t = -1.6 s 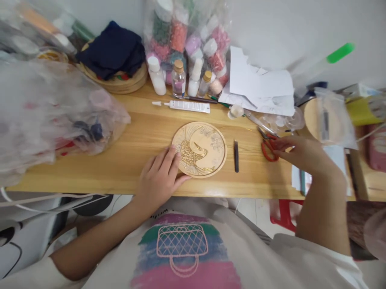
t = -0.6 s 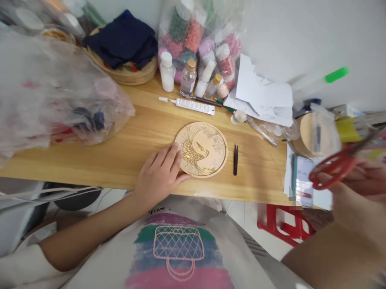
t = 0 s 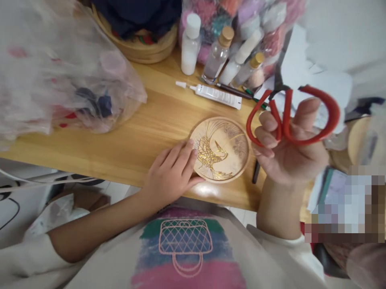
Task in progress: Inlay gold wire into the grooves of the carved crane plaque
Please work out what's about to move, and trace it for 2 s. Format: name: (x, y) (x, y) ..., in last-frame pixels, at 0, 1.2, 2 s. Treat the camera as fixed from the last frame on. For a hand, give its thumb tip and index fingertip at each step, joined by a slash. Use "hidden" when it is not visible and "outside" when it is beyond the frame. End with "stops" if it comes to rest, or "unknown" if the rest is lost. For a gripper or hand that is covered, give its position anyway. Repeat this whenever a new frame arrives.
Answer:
red-handled scissors: (288, 110) (254, 151) (231, 159)
right hand: (283, 130)/(290, 92) (274, 159)/(238, 160) (229, 178)/(226, 173)

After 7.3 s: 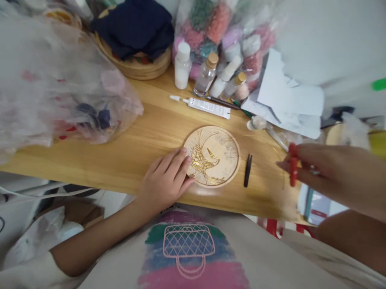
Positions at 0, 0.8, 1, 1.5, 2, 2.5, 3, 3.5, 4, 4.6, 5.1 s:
red-handled scissors: (294, 164) (267, 172) stops
thin gold wire strand: (283, 178) (283, 168) stops
left hand: (193, 175)/(189, 160) (192, 177)/(191, 161) (189, 175)/(190, 160) (187, 173)/(191, 159) (183, 172)/(192, 159) (183, 173)/(189, 158) (183, 171)/(189, 159) (182, 172)/(189, 159) (181, 173)/(190, 155) (190, 186)/(199, 171) (241, 209)/(247, 192)
right hand: (293, 170)/(303, 177) (218, 173)/(213, 159) (196, 175)/(192, 159) (194, 176)/(192, 159) (187, 176)/(188, 160) (187, 175)/(190, 158) (187, 175)/(191, 157) (189, 176)/(193, 159) (203, 179)/(203, 166) (229, 176)/(230, 165) (266, 172)/(259, 165)

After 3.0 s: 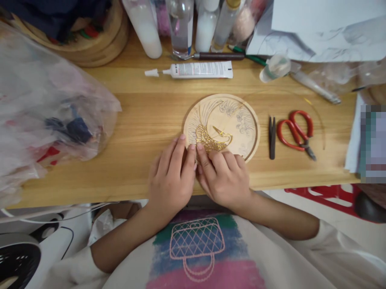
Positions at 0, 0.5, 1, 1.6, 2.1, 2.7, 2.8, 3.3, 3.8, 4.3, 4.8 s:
black tweezers: (272, 138) (272, 138) (272, 138) (272, 138) (281, 142) (276, 142) (276, 142) (309, 132) (309, 94) (278, 110) (276, 112)
left hand: (191, 162)/(194, 147) (191, 163)/(194, 147) (189, 164)/(192, 143) (204, 177)/(209, 159) (271, 186)/(276, 165) (253, 186)/(268, 171) (254, 187)/(269, 171) (256, 188)/(268, 171) (259, 188)/(267, 171) (258, 189)/(267, 174) (258, 189)/(265, 177)
right hand: (197, 165)/(196, 143) (199, 166)/(198, 145) (217, 165)/(212, 151) (249, 152)/(248, 139) (304, 136)/(288, 128) (279, 111)/(274, 111) (279, 123)/(281, 115) (322, 121)/(339, 96) (280, 93)/(263, 85) (238, 116)/(237, 105) (240, 115)/(233, 107)

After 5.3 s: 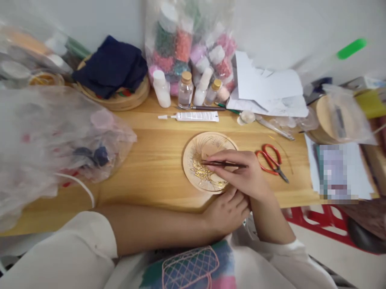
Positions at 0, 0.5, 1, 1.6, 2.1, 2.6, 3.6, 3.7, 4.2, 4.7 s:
black tweezers: (224, 164) (215, 170) (213, 168) (210, 165) (208, 163) (227, 149) (248, 161) stops
B-7000 glue tube: (197, 116) (197, 116) (197, 116) (197, 116) (197, 116) (197, 116) (197, 116) (197, 116) (195, 120) (194, 129)
small white glue cap: (163, 117) (163, 117) (163, 117) (163, 117) (163, 117) (163, 117) (163, 117) (163, 117) (160, 125) (158, 134)
left hand: (246, 209)/(246, 199) (247, 210)/(245, 205) (247, 211)/(245, 205) (247, 211)/(246, 205) (247, 210)/(244, 204) (247, 210)/(251, 197) (251, 211)/(252, 194) (250, 210)/(250, 194) (251, 213)/(253, 193) (250, 211)/(254, 194)
right hand: (206, 167)/(204, 162) (202, 173)/(196, 171) (199, 172)/(192, 171) (196, 169)/(191, 169) (194, 167)/(189, 165) (214, 149)/(211, 142) (202, 120)/(198, 116) (199, 119)/(191, 116) (163, 129)/(165, 124) (156, 138)/(161, 133)

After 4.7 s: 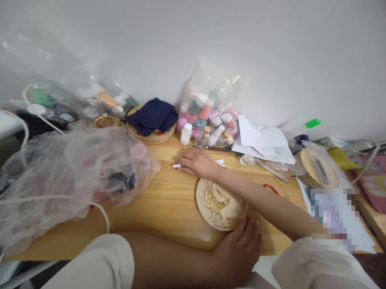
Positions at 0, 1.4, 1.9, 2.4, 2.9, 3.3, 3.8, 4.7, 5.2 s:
B-7000 glue tube: (206, 165) (239, 185) outside hidden hidden hidden hidden hidden hidden
small white glue cap: (177, 166) (220, 188) (276, 238) hidden hidden hidden hidden hidden hidden
left hand: (259, 254)/(261, 235) (256, 254)/(262, 235) (330, 276)/(331, 232) outside unknown
right hand: (176, 169)/(178, 165) (239, 189)/(232, 176) (311, 258)/(284, 225) unknown

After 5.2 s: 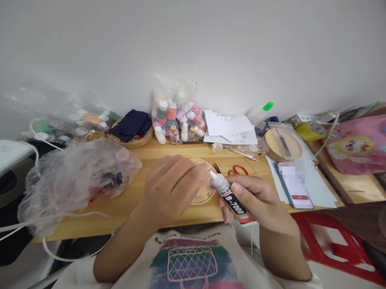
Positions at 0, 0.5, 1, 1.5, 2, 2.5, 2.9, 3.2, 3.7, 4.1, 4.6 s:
B-7000 glue tube: (232, 199) (215, 215) (221, 214) (221, 220) (223, 226) (221, 228) (222, 227) (223, 226) (221, 232) stops
left hand: (201, 175)/(208, 172) (190, 182)/(195, 181) (196, 186)/(204, 184) (194, 188)/(201, 186) (198, 196)/(204, 193) (196, 198)/(203, 196) (197, 196)/(202, 194) (197, 198)/(202, 196) (199, 203)/(205, 204) (200, 201)/(202, 210) (202, 203)/(204, 203)
right hand: (230, 189)/(222, 206) (214, 193)/(203, 210) (220, 195)/(204, 206) (216, 195)/(203, 203) (221, 208)/(203, 213) (219, 209)/(201, 214) (220, 209)/(201, 217) (221, 208)/(201, 217) (221, 216)/(202, 217) (219, 215)/(206, 216) (222, 214)/(205, 218)

